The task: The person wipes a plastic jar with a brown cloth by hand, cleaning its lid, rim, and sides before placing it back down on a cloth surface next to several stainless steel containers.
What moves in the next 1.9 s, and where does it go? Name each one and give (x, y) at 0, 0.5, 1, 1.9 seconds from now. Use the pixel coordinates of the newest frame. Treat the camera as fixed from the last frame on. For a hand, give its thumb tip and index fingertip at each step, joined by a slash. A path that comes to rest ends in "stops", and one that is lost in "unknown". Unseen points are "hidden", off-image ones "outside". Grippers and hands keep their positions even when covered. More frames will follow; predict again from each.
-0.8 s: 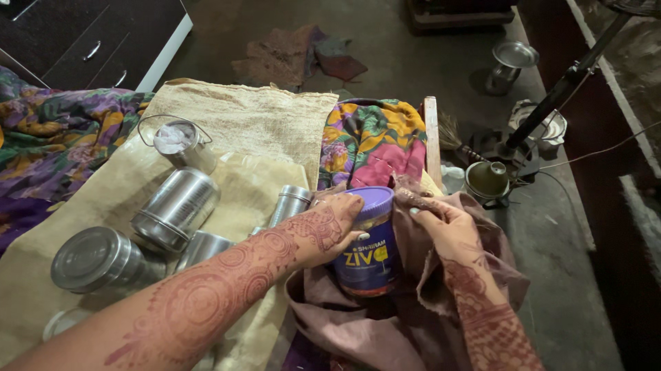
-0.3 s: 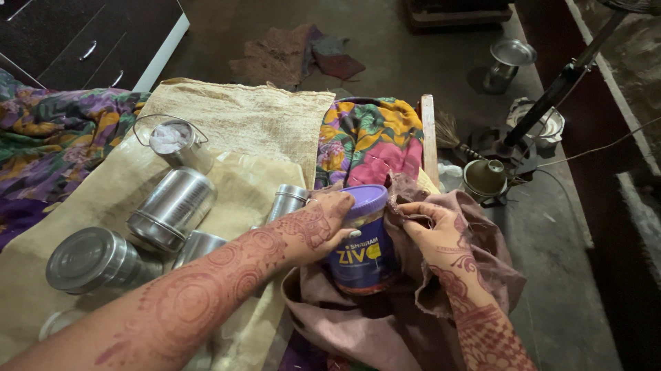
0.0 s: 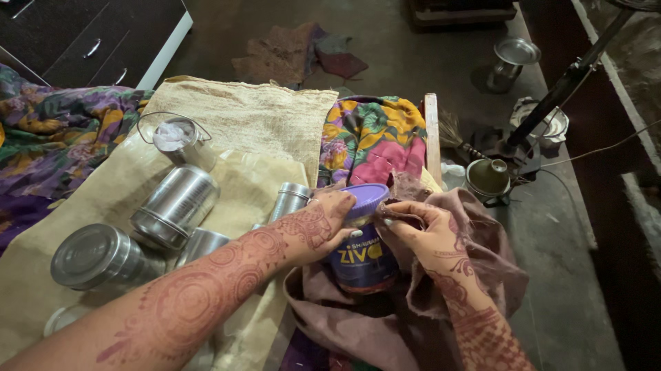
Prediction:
right hand: (391, 222)/(384, 209) (382, 229)/(377, 212) (376, 235)/(367, 218) (387, 221)/(378, 210)

